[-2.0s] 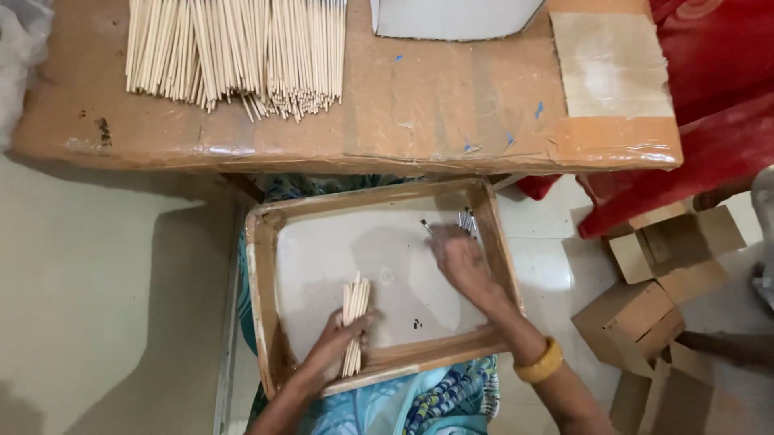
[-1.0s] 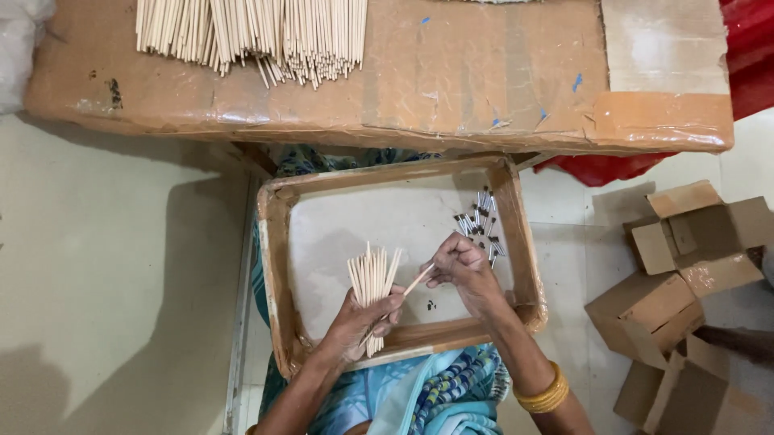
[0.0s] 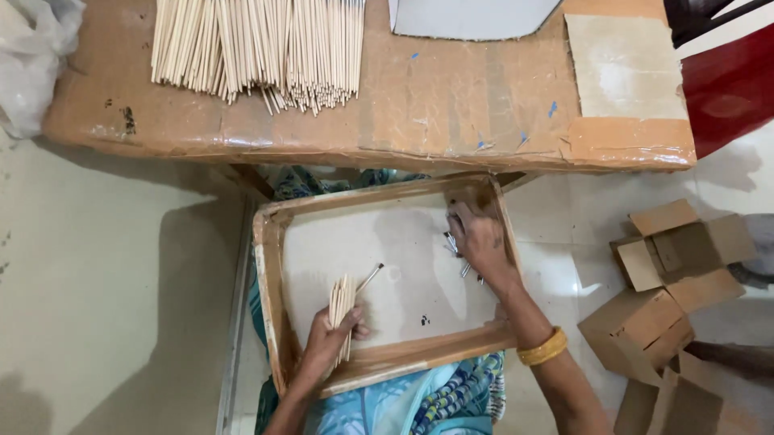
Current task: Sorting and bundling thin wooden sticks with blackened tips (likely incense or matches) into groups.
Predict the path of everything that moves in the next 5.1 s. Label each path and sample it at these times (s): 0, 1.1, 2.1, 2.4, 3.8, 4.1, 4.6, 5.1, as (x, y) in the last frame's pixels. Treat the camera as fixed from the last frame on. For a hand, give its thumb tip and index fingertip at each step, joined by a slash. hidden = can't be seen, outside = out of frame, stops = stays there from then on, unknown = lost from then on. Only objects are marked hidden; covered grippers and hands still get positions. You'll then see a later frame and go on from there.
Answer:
bundle of plain wooden sticks: (342, 314) (345, 305) (368, 303) (360, 313) (372, 316) (377, 306) (341, 308) (363, 316)
wooden stick with black tip: hidden hidden (409, 301) (418, 345) stops
wooden stick with black tip: hidden hidden hidden hidden (418, 303) (413, 306) (409, 341) (409, 341)
left hand: (357, 311)/(364, 307) (355, 316)/(357, 302) (390, 311)/(393, 303) (372, 317)/(370, 303) (394, 315)/(395, 308) (398, 318)/(398, 317) (358, 307)/(355, 294) (388, 310)/(398, 305)
right hand: (453, 222)/(455, 217) (458, 226)/(448, 209) (423, 273)/(422, 278) (444, 255)/(449, 253) (438, 271)/(434, 275) (425, 282)/(424, 288) (463, 239)/(457, 231) (436, 263)/(435, 266)

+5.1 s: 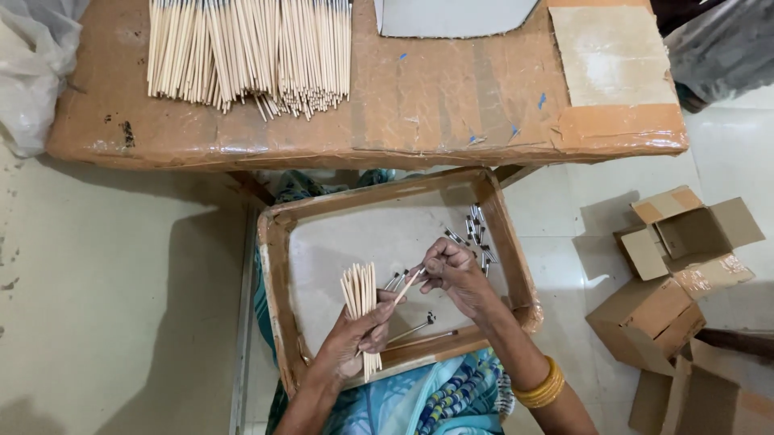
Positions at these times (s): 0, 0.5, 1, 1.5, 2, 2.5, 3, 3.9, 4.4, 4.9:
bundle of plain wooden sticks: (363, 314) (376, 311) (342, 322) (366, 311) (393, 325) (352, 316) (371, 310) (360, 311) (368, 314) (356, 311)
wooden stick with black tip: (405, 290) (401, 295) (403, 316) (403, 316) (403, 316) (403, 316) hidden hidden hidden hidden
wooden stick with black tip: hidden hidden hidden (401, 294) (405, 300) (406, 319) hidden hidden hidden hidden
left hand: (387, 306)/(397, 301) (382, 321)/(382, 298) (355, 323)/(361, 320) (384, 310)/(393, 301) (379, 339)/(391, 308) (365, 315)/(371, 309) (395, 312)/(395, 303) (383, 305)/(389, 291) (389, 307)/(399, 300) (369, 324)/(373, 313)
right hand: (432, 258)/(432, 261) (420, 271)/(419, 276) (454, 225)/(451, 221) (429, 258)/(427, 262) (419, 274)/(419, 281) (453, 250)/(448, 242) (435, 265)/(433, 268) (424, 255)/(424, 250) (430, 268)/(428, 272) (463, 211)/(463, 217)

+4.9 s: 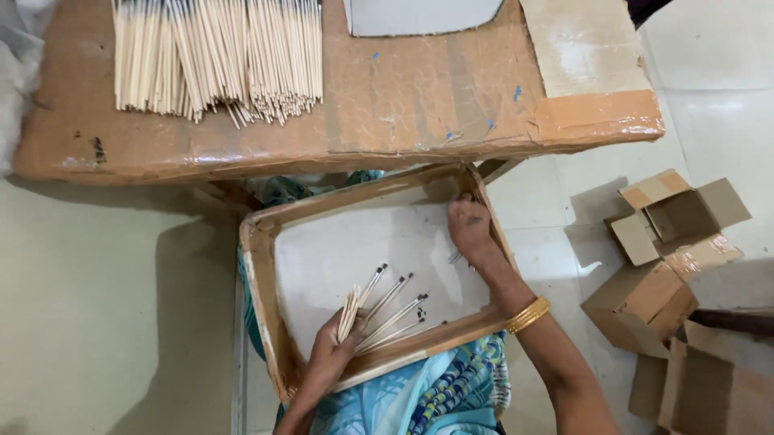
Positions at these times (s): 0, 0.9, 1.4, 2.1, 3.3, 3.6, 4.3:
bundle of plain wooden sticks: (348, 315) (362, 313) (356, 307) (362, 312) (364, 314) (383, 318) (347, 313)
left hand: (362, 327)/(366, 316) (384, 309)/(384, 311) (355, 319)/(358, 296) (384, 304)/(392, 296) (381, 308)/(391, 296) (378, 328)/(383, 303) (367, 307)/(372, 290)
right hand: (452, 209)/(452, 215) (420, 264)/(422, 267) (430, 225)/(434, 225) (419, 262)/(419, 265) (426, 257)/(426, 259) (412, 272)/(409, 278) (415, 242)/(418, 241)

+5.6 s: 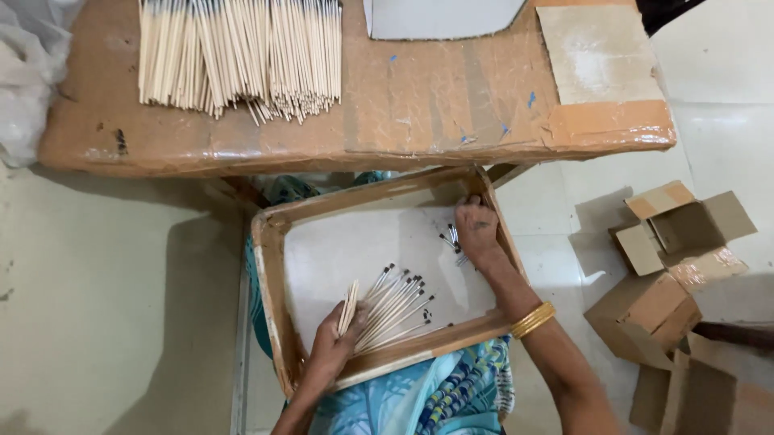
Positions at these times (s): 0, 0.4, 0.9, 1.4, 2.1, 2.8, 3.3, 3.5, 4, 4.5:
bundle of plain wooden sticks: (348, 311) (349, 312) (371, 312) (379, 311) (367, 309) (383, 316) (358, 309) (371, 309) (392, 305) (356, 311)
left hand: (363, 317)/(366, 307) (366, 310)/(369, 298) (390, 306)/(398, 298) (373, 322)/(375, 299) (386, 304)/(397, 294) (369, 329)/(377, 299) (377, 307)/(378, 313) (391, 303)/(392, 305) (384, 314)/(386, 296) (373, 299)/(378, 290)
right hand: (464, 214)/(465, 210) (456, 226)/(459, 219) (434, 257)/(431, 261) (432, 252)/(432, 247) (434, 251)/(432, 252) (416, 270)/(417, 275) (430, 235)/(436, 230) (434, 257)/(432, 257) (426, 257)/(423, 256) (434, 227)/(438, 222)

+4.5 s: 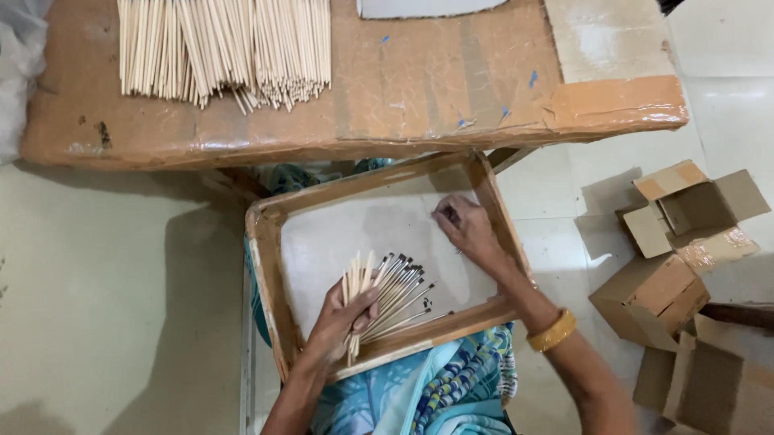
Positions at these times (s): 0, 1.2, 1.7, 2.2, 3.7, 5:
bundle of plain wooden sticks: (356, 302) (345, 302) (369, 302) (371, 304) (340, 309) (375, 297)
left hand: (373, 290)/(379, 280) (351, 314)/(355, 310) (387, 299)/(399, 292) (390, 301)/(397, 297) (356, 307)/(355, 296) (362, 313)/(364, 283)
right hand: (437, 215)/(441, 210) (454, 229)/(451, 223) (431, 251)/(427, 255) (434, 255)/(431, 260) (447, 240)/(440, 228) (453, 258)/(447, 253)

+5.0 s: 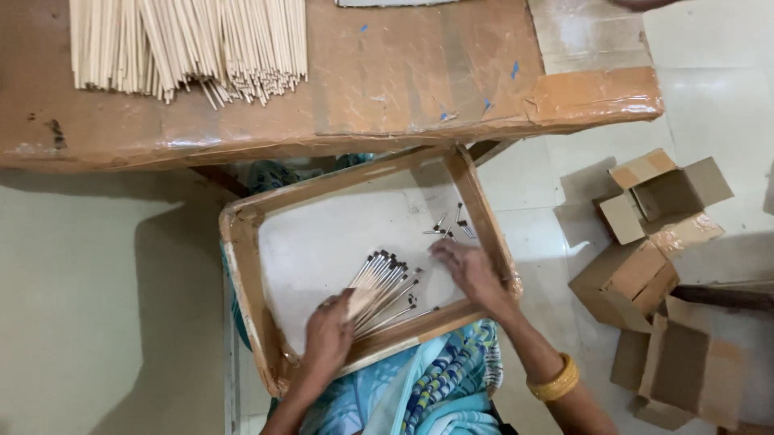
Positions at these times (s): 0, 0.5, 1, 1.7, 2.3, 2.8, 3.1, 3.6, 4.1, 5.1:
bundle of plain wooden sticks: (360, 300) (346, 306) (365, 304) (338, 309) (361, 311) (353, 301) (347, 315) (363, 310) (337, 306) (380, 309)
left hand: (347, 316)/(348, 286) (365, 302)/(372, 286) (383, 296)/(394, 288) (348, 315)/(352, 308) (380, 301)/(390, 295) (351, 314)/(354, 296) (364, 310)/(370, 291) (388, 304)/(395, 295) (350, 311)/(353, 306) (368, 326)/(373, 290)
right hand: (439, 256)/(432, 251) (438, 223)/(440, 215) (434, 252)/(428, 248) (439, 239)/(436, 229) (424, 258)/(422, 262) (463, 264)/(461, 251) (443, 261)/(444, 250) (423, 268)/(426, 269) (460, 248)/(457, 238) (417, 276)/(415, 282)

